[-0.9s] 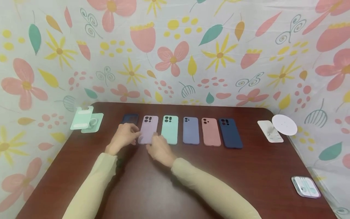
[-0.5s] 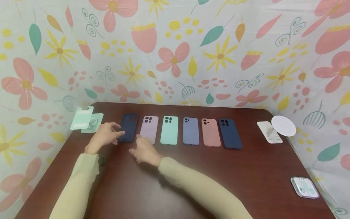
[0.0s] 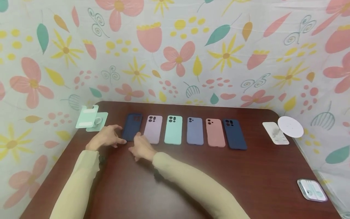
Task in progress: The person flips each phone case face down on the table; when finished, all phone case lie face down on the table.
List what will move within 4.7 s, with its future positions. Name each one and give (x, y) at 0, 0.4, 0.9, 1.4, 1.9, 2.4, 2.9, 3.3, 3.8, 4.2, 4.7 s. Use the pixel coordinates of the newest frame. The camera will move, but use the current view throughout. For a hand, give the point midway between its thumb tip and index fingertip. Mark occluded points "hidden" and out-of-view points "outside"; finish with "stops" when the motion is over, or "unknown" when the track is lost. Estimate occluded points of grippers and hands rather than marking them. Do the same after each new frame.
left hand: (130, 135) (130, 135) (133, 133) (134, 132) (136, 134) (137, 132) (133, 129) (128, 128) (126, 132) stops

